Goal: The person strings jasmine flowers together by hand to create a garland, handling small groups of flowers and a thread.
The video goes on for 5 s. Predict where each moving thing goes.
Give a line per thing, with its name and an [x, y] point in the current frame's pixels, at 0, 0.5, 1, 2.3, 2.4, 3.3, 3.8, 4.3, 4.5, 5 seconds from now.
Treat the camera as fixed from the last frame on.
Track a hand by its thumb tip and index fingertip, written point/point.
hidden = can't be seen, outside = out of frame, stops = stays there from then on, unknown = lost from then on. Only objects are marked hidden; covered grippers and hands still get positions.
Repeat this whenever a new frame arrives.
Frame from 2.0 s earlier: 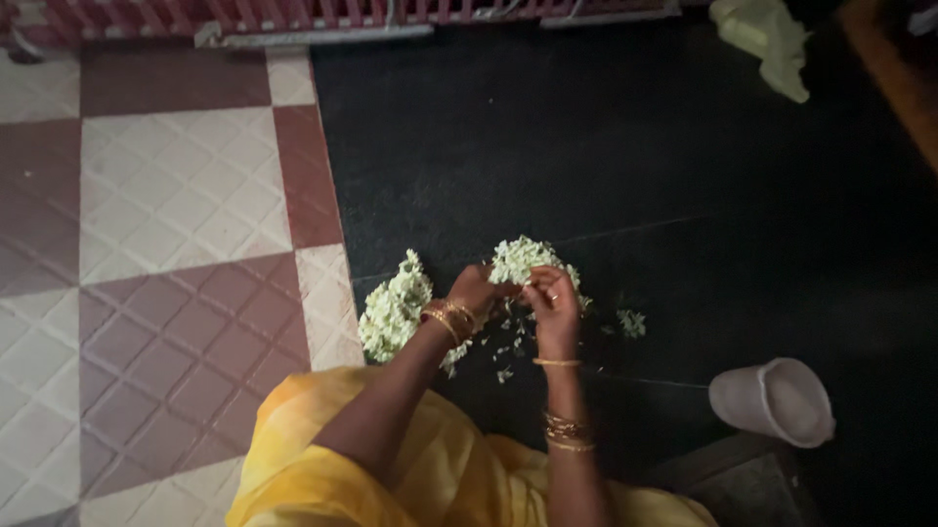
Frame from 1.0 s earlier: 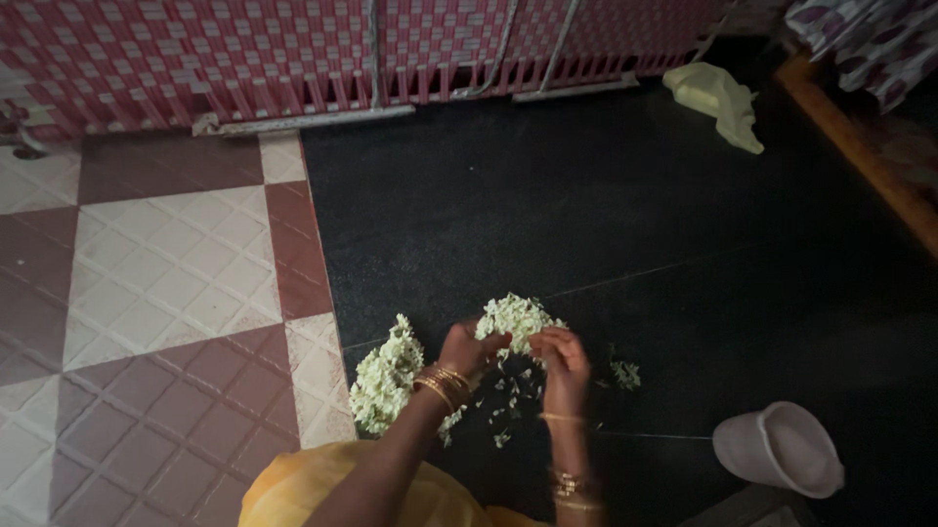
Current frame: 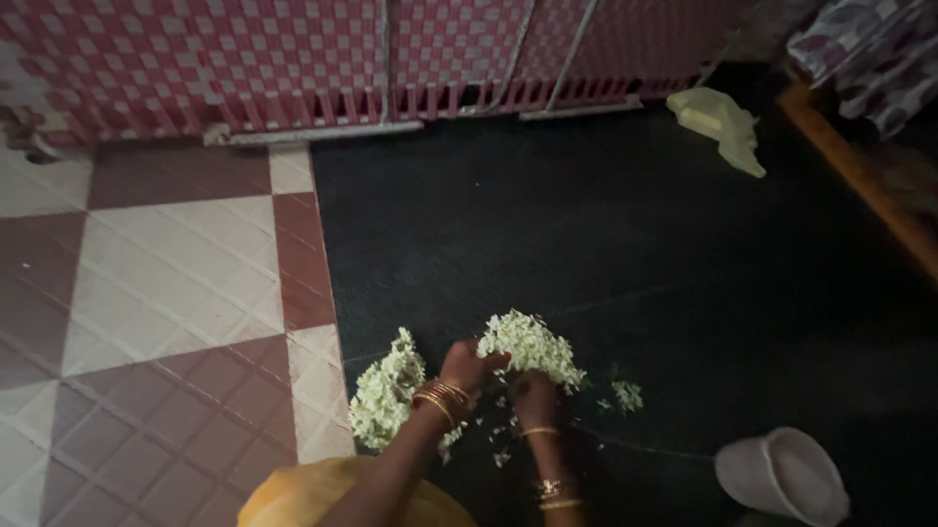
left hand: [507, 356]/[499, 356] [506, 355]/[497, 359] [504, 351]/[495, 356] [508, 352]/[498, 356] [507, 352]/[494, 341] [515, 360]/[514, 365] [514, 355]/[519, 359] [513, 354]/[513, 353] [518, 363]/[516, 358] [515, 364]/[517, 361]
right hand: [510, 382]/[514, 382] [504, 374]/[508, 375] [504, 377]/[507, 376] [510, 358]/[514, 351] [510, 359]/[511, 353] [518, 361]/[512, 361] [601, 353]/[568, 345] [599, 344]/[533, 352] [595, 344]/[524, 348] [589, 352]/[524, 364]

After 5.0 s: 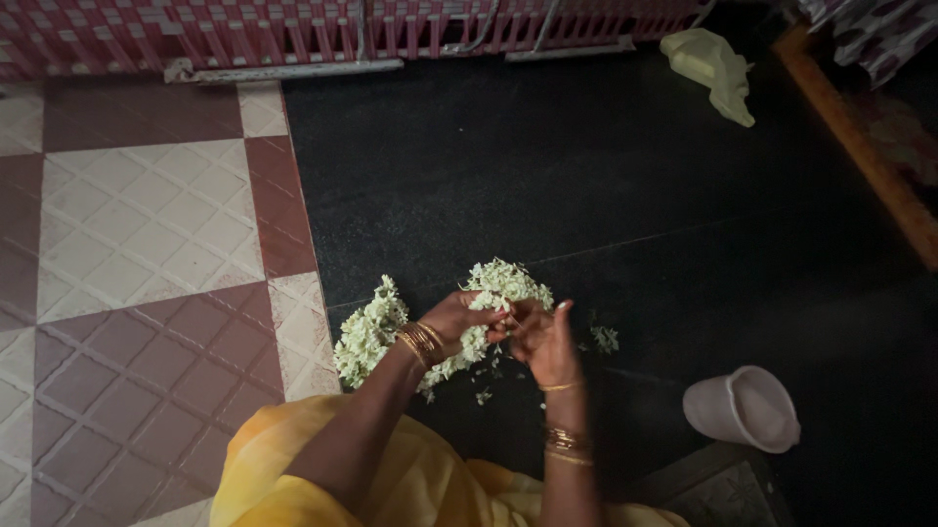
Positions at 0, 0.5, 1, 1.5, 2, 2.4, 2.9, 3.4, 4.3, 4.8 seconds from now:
thin white thread: [613, 372] [646, 386] [650, 390] [624, 403] [611, 404] [605, 403] [605, 405] [602, 401] stops
left hand: [503, 313]/[504, 311] [498, 313]/[500, 317] [480, 285]/[479, 290] [494, 330]/[477, 307] [489, 312]/[481, 313] [491, 312]/[482, 315] [491, 314]/[485, 316] [487, 310]/[485, 308] [489, 310]/[480, 313] [489, 306]/[487, 305]
right hand: [576, 299]/[511, 311] [526, 323]/[519, 329] [571, 348]/[574, 332] [522, 348]/[525, 347] [510, 334]/[511, 326] [494, 346]/[496, 346] [502, 329]/[500, 327] [495, 333]/[492, 324] [511, 315]/[514, 315] [497, 320]/[501, 321]

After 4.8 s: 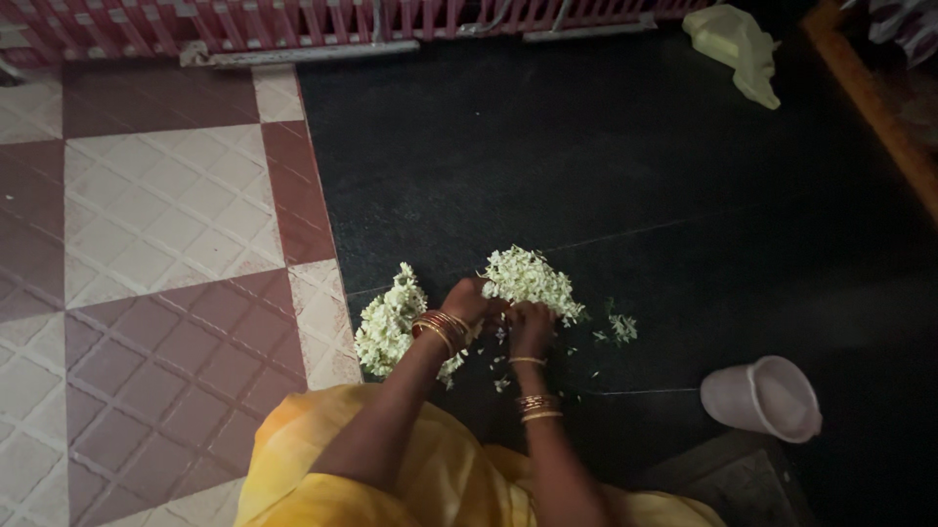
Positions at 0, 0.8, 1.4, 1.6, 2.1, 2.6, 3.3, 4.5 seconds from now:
thin white thread: [616, 392] [613, 386] [616, 384] [615, 378] stops
right hand: [512, 311]/[515, 313] [510, 297]/[516, 291] [518, 313]/[518, 309] [505, 322]/[510, 321] [520, 316]/[522, 318] [517, 317]/[519, 314] [519, 306]/[521, 302] [515, 300]/[516, 295]

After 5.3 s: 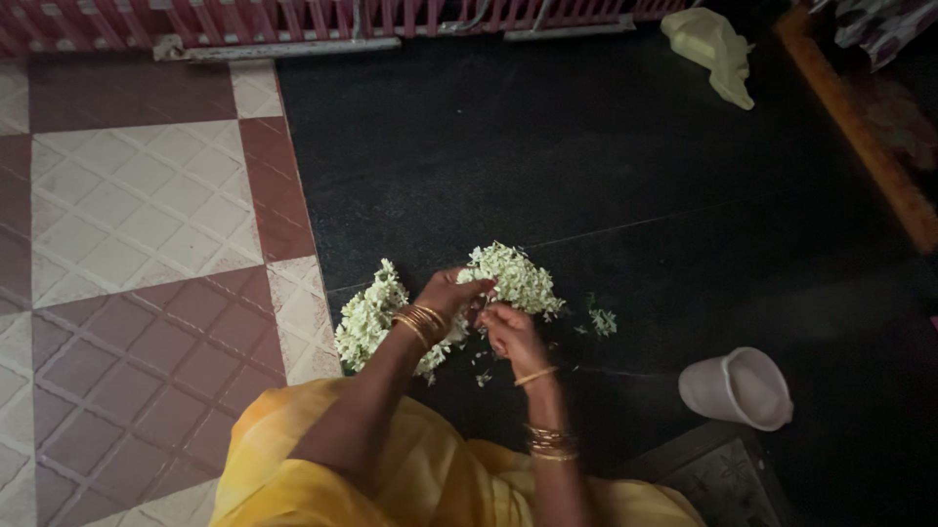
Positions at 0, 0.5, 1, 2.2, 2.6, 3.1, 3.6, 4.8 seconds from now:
thin white thread: [595, 369] [600, 350] [603, 347] [630, 365] [647, 365] [600, 357] [595, 361] [592, 359]
left hand: [491, 281]/[491, 291] [501, 292]/[489, 300] [499, 292]/[506, 294] [495, 285]/[498, 295] [485, 274]/[471, 268] [498, 290]/[484, 292] stops
right hand: [485, 312]/[477, 323] [509, 296]/[499, 300] [550, 274]/[500, 268] [525, 307]/[517, 309] [557, 344]/[550, 331] [487, 313]/[485, 319] [497, 332]/[497, 327] [512, 319]/[514, 314]

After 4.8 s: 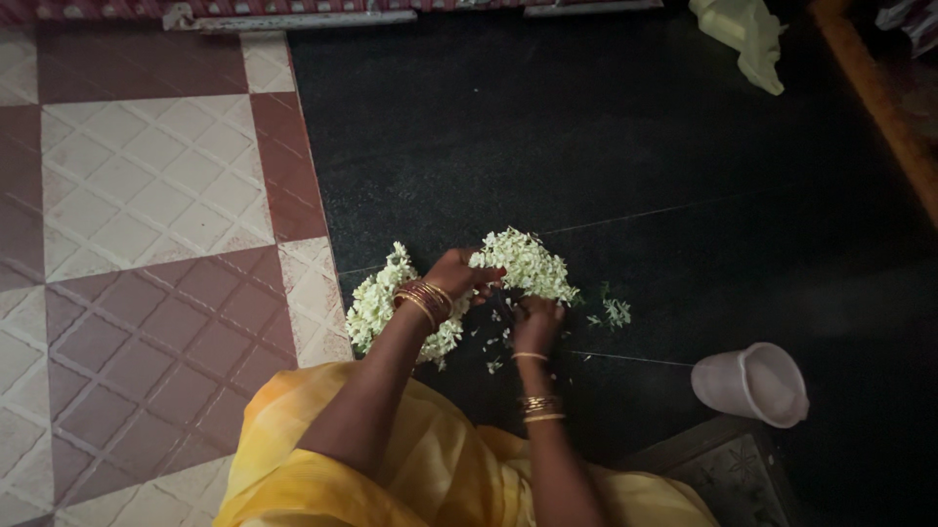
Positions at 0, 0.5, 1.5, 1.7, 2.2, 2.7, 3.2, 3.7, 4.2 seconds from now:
left hand: [506, 271]/[496, 277] [503, 270]/[495, 276] [503, 273]/[483, 250] [502, 269]/[495, 260] [504, 270]/[496, 259] [503, 276]/[494, 279] [502, 272]/[488, 258] [503, 273]/[494, 277] [501, 272]/[488, 254]

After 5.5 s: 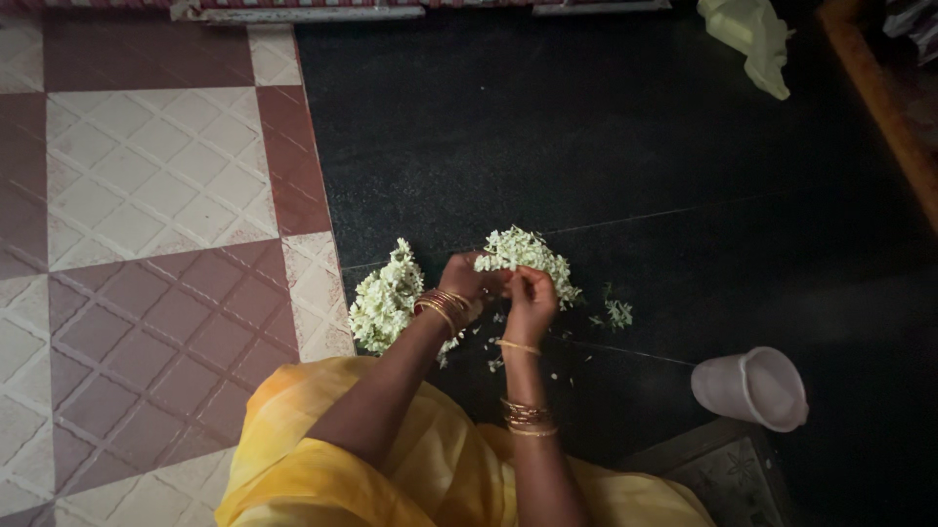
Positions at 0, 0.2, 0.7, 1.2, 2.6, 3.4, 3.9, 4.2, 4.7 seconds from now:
left hand: [505, 273]/[503, 268] [508, 273]/[506, 271] [507, 260]/[499, 270] [506, 263]/[499, 273] [525, 284]/[516, 289] [523, 285]/[513, 297] [520, 280]/[509, 290] [520, 283]/[509, 290] [519, 281]/[501, 280]
right hand: [513, 276]/[513, 269] [514, 276]/[518, 268] [537, 282]/[531, 274] [523, 301]/[518, 293] [527, 305]/[528, 298] [526, 302]/[525, 299] [526, 302]/[526, 297] [543, 301]/[545, 297] [531, 299]/[530, 296]

